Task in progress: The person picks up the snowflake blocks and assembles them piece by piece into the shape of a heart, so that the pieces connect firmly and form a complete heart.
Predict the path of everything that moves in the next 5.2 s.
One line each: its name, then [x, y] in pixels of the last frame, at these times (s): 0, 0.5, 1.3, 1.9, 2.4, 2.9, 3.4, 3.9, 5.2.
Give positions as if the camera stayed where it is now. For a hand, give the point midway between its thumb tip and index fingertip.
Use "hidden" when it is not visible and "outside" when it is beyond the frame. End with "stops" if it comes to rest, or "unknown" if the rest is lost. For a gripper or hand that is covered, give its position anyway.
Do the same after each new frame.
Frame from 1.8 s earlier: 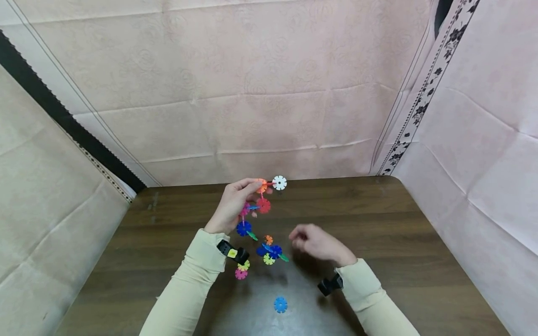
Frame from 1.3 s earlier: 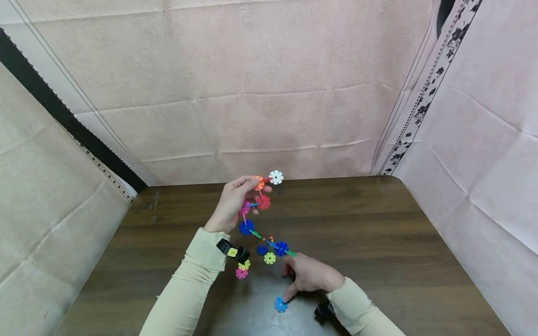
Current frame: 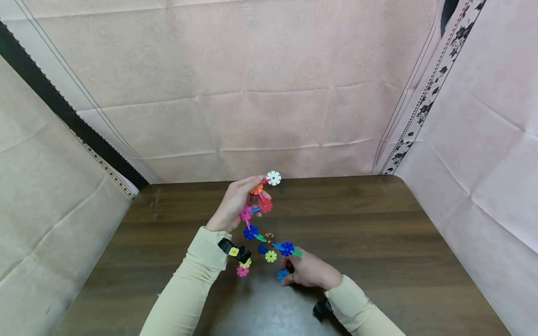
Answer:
multicolored snowflake block chain: [256, 217] [257, 222] [263, 226] [264, 230] [266, 234] [265, 239] [261, 233] [256, 219] [252, 231]
light blue snowflake block: [282, 274] [305, 217] [297, 189] [294, 193] [292, 190] [285, 193] [268, 188] [246, 175] [260, 190]
left hand: [263, 178] [266, 181] [276, 186] [280, 191] [282, 192] [279, 195] [266, 191] [243, 177] [249, 178]
right hand: [281, 277] [302, 221] [297, 192] [292, 196] [291, 194] [284, 196] [295, 194] [283, 239] [274, 254]

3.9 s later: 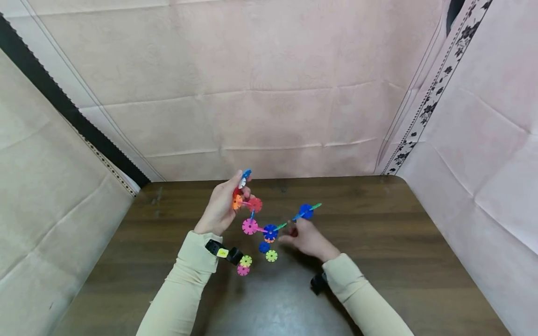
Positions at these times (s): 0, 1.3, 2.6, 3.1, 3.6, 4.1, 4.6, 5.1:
multicolored snowflake block chain: [257, 218] [252, 231] [267, 227] [271, 227] [273, 228] [268, 223] stops
light blue snowflake block: [247, 175] [261, 190] [282, 200] [283, 202] [281, 201] [275, 198] [271, 197] [267, 196]
lime yellow snowflake block: [272, 256] hidden [296, 196] [293, 198] [290, 195] [282, 188] [277, 188] [274, 186]
left hand: [245, 176] [250, 177] [285, 205] [289, 206] [289, 206] [277, 190] [273, 189] [270, 189]
right hand: [284, 239] [275, 254] [297, 195] [292, 197] [290, 196] [290, 187] [283, 191] [284, 189]

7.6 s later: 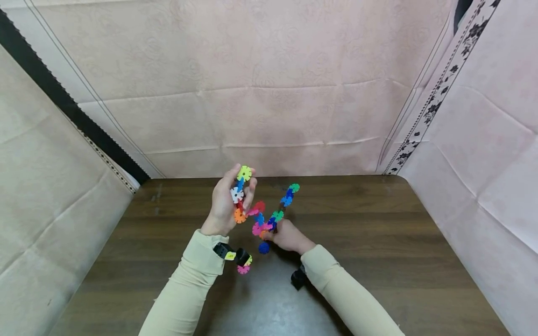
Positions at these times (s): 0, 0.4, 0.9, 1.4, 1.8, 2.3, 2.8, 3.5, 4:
multicolored snowflake block chain: [259, 211] [260, 212] [266, 221] [269, 225] [271, 226] [269, 223] [258, 206] [261, 212] [263, 217]
light blue snowflake block: [241, 184] [245, 186] [260, 195] [267, 199] [267, 200] [265, 199] [243, 185] [242, 191] [248, 196]
lime yellow snowflake block: [245, 174] [249, 175] [266, 184] [274, 188] [274, 189] [270, 188] [243, 173] [242, 180] [249, 185]
orange snowflake block: [264, 234] [310, 191] [289, 175] [282, 179] [280, 180] [276, 180] [244, 162] [245, 167] [253, 173]
dark blue snowflake block: [264, 248] [264, 248] [264, 248] [264, 248] [264, 248] [264, 248] [264, 248] [270, 244] [311, 197]
left hand: [245, 171] [249, 173] [267, 182] [272, 190] [272, 188] [270, 185] [244, 168] [244, 172] [254, 177]
right hand: [264, 234] [307, 193] [290, 171] [281, 174] [279, 176] [278, 173] [269, 235] [268, 245] [307, 198]

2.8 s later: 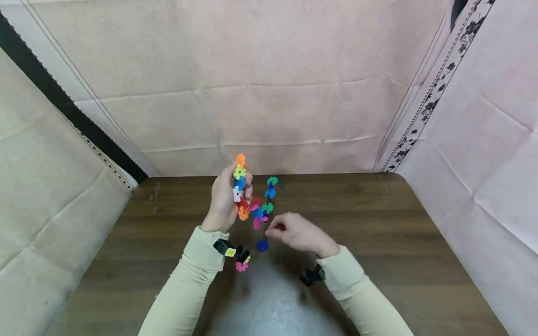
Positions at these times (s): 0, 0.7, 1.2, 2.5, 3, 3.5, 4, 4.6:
multicolored snowflake block chain: [256, 204] [258, 210] [260, 215] [266, 230] [267, 231] [267, 232] [266, 232] [255, 222]
light blue snowflake block: [240, 183] [239, 190] [245, 194] [264, 210] [262, 209] [259, 213] [257, 213] [243, 202]
lime yellow snowflake block: [240, 172] [239, 178] [246, 183] [269, 199] [266, 198] [264, 201] [261, 201] [242, 191]
orange snowflake block: [240, 161] [241, 165] [251, 171] [280, 194] [275, 191] [272, 191] [268, 192] [247, 181]
dark blue snowflake block: [262, 245] [268, 242] [308, 195] [284, 185] [280, 183] [277, 181] [273, 181] [250, 170]
left hand: [241, 166] [241, 171] [251, 175] [277, 193] [274, 191] [270, 189] [271, 187] [251, 169]
right hand: [266, 233] [265, 242] [304, 196] [282, 181] [279, 179] [276, 180] [273, 180] [276, 210]

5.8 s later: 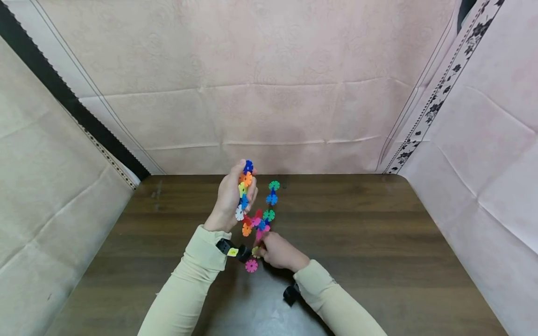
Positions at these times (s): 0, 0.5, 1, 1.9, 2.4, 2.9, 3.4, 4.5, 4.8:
multicolored snowflake block chain: [256, 218] [259, 222] [261, 224] [262, 224] [259, 230] [251, 221] [249, 218] [248, 218] [253, 220]
light blue snowflake block: [244, 201] [248, 206] [254, 210] [258, 213] [255, 216] [245, 211] [243, 208] [240, 209] [245, 214]
lime yellow snowflake block: [242, 189] [247, 194] [257, 199] [261, 201] [258, 205] [245, 199] [240, 197] [236, 197] [241, 201]
orange snowflake block: [246, 179] [253, 184] [264, 190] [267, 193] [264, 195] [250, 189] [244, 187] [240, 186] [246, 191]
dark blue snowflake block: [248, 167] [255, 172] [269, 178] [272, 182] [267, 184] [253, 178] [245, 175] [240, 174] [247, 179]
lime yellow snowflake block: [256, 251] [304, 192] [282, 165] [276, 172] [272, 175] [257, 167] [249, 164] [244, 164] [250, 168]
pink snowflake block: [251, 266] [251, 266] [251, 266] [251, 266] [251, 266] [251, 266] [251, 267] [272, 248] [286, 203]
left hand: [249, 168] [255, 173] [269, 181] [270, 183] [271, 180] [257, 171] [249, 168] [243, 168] [250, 174]
right hand: [253, 252] [304, 191] [285, 161] [276, 168] [274, 170] [275, 210] [249, 263] [268, 246] [286, 199]

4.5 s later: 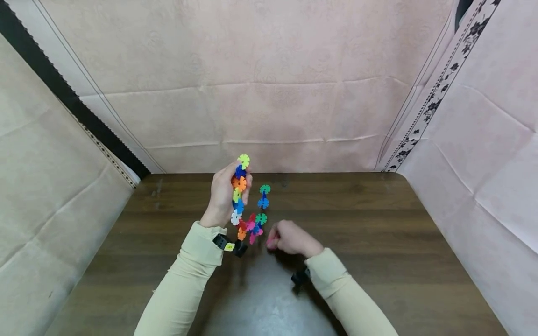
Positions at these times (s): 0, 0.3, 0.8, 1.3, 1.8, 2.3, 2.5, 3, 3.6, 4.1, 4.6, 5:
multicolored snowflake block chain: [248, 215] [253, 217] [268, 226] [267, 226] [270, 227] [260, 226] [253, 215] [259, 172] [268, 148] [271, 146] [274, 139] [277, 136]
light blue snowflake block: [240, 206] [245, 211] [260, 221] [261, 222] [263, 224] [256, 219] [252, 206] [271, 152] [288, 123] [296, 127] [302, 122] [309, 126]
lime yellow snowflake block: [236, 194] [241, 199] [260, 210] [262, 211] [264, 213] [261, 208] [259, 198] [283, 153] [295, 131] [299, 135] [303, 134] [307, 138]
orange snowflake block: [240, 184] [246, 188] [267, 199] [269, 201] [270, 203] [268, 200] [270, 192] [292, 156] [301, 139] [301, 146] [303, 145] [306, 149]
dark blue snowflake block: [240, 172] [247, 176] [269, 187] [273, 189] [274, 190] [276, 192] [279, 186] [300, 158] [305, 147] [301, 153] [302, 155] [302, 160]
lime yellow snowflake block: [244, 161] [250, 166] [275, 178] [279, 181] [282, 183] [285, 186] [289, 183] [309, 164] [308, 158] [301, 165] [299, 166] [298, 170]
pink snowflake block: [272, 244] [288, 198] [286, 169] [283, 171] [286, 174] [293, 180] [300, 178] [316, 170] [309, 167] [299, 173] [294, 175] [292, 177]
left hand: [243, 166] [250, 172] [273, 183] [277, 185] [278, 185] [276, 184] [264, 172] [222, 163] [275, 187] [275, 179] [275, 179] [275, 173]
right hand: [267, 243] [286, 197] [288, 165] [283, 166] [284, 171] [291, 180] [297, 179] [313, 167] [309, 167] [299, 173] [295, 177] [294, 182]

